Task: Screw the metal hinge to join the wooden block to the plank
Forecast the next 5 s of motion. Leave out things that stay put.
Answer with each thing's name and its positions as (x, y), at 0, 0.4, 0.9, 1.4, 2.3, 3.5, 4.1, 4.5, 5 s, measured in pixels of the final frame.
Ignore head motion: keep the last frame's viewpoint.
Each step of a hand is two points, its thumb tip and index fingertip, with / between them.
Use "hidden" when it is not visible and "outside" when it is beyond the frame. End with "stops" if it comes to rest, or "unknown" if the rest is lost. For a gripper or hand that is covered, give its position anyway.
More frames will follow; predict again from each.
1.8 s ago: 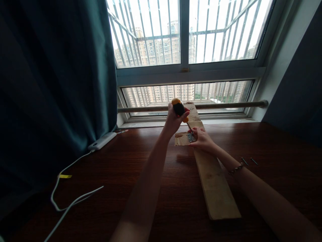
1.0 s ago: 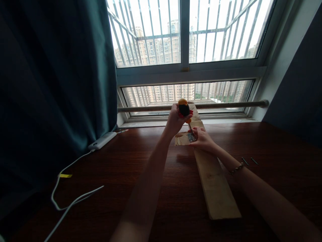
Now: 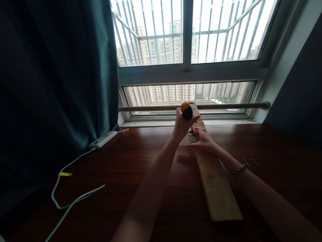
yellow and black screwdriver: (188, 116) (190, 113) (189, 115) (184, 114) (179, 116) (180, 121) (171, 152) stops
left hand: (200, 117)/(190, 111) (195, 116)/(191, 110) (198, 116)/(190, 113) (191, 113)/(188, 110) (186, 112)/(182, 113) (187, 117)/(183, 116) (174, 143)/(172, 145) unknown
right hand: (191, 145)/(191, 131) (191, 145)/(191, 131) (191, 145)/(192, 131) (191, 145)/(191, 131) (191, 145)/(191, 131) (191, 145)/(191, 131) (192, 145)/(191, 131) (191, 146)/(192, 128) (236, 140)/(236, 146)

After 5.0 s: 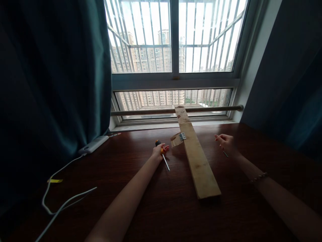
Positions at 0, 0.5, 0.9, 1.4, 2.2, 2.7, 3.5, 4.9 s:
metal screw: (225, 153) (224, 152) (217, 149) (185, 136) (184, 137) (184, 137) (183, 137) (181, 138)
left hand: (166, 144)/(162, 145) (170, 145)/(168, 145) stops
right hand: (216, 136)/(217, 141) (223, 153)/(225, 153) (217, 150)/(217, 150) (186, 134)/(187, 135) (184, 136)/(185, 137) (185, 136)/(185, 137) (184, 137)/(183, 138) (183, 138)/(181, 140)

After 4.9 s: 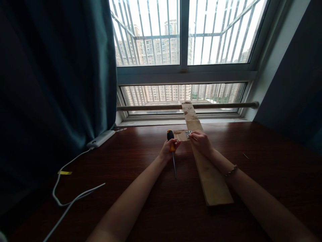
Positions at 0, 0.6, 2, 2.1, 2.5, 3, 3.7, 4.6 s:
metal screw: (246, 156) hidden (231, 158) (228, 156) (199, 136) (191, 133) hidden hidden
right hand: (190, 136)/(188, 139) (223, 143)/(225, 143) (233, 159)/(233, 158) (231, 157)/(231, 157) (199, 132)/(201, 133) (192, 133)/(192, 134) (188, 140)/(190, 126) (187, 141)/(187, 129)

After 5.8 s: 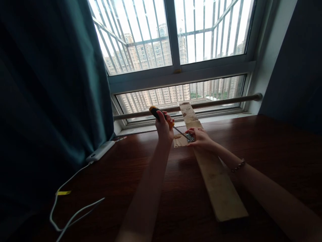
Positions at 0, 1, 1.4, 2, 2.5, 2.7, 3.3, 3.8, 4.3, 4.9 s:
yellow and black screwdriver: (166, 121) (168, 119) (177, 117) (172, 119) (179, 118) (181, 116) (178, 117) (176, 117) (177, 115) (179, 116)
left hand: (157, 110)/(166, 113) (167, 109)/(171, 114) (186, 115)/(179, 113) (179, 123)/(172, 112) (186, 123)/(181, 116) (186, 120)/(182, 112) (186, 117)/(179, 116) (182, 117)/(176, 111) (184, 116)/(177, 108) (185, 118)/(178, 109)

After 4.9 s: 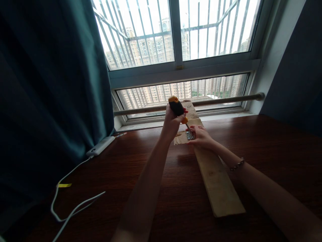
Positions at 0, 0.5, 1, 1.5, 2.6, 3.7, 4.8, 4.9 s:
yellow and black screwdriver: (180, 113) (181, 113) (181, 113) (179, 114) (184, 112) (190, 113) (188, 112) (188, 113)
left hand: (187, 115)/(180, 106) (191, 114)/(182, 107) (189, 116)/(181, 104) (189, 114)/(177, 107) (192, 114)/(183, 108) (200, 122)/(193, 113) (193, 115)/(191, 107) (193, 115)/(190, 107)
right hand: (188, 143)/(187, 129) (188, 143)/(187, 129) (188, 144)/(188, 129) (188, 143)/(188, 129) (188, 144)/(188, 128) (210, 131)/(210, 134) stops

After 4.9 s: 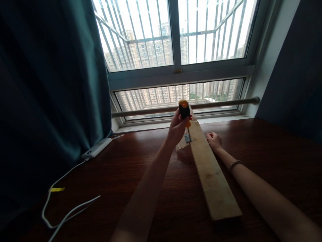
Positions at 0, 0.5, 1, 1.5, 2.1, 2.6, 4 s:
yellow and black screwdriver: (186, 116) (178, 113) (177, 117) (178, 117) (179, 117) (182, 114) (162, 109)
left hand: (191, 118)/(189, 110) (188, 112)/(181, 109) (185, 115)/(178, 113) (186, 116)/(180, 113) (190, 119)/(181, 114) (190, 119)/(184, 112) (166, 107)/(157, 100)
right hand: (208, 134)/(207, 136) (208, 134)/(207, 136) (208, 134)/(207, 136) (208, 134)/(207, 136) (208, 134)/(208, 136) (208, 134)/(208, 136) (188, 148)/(184, 129)

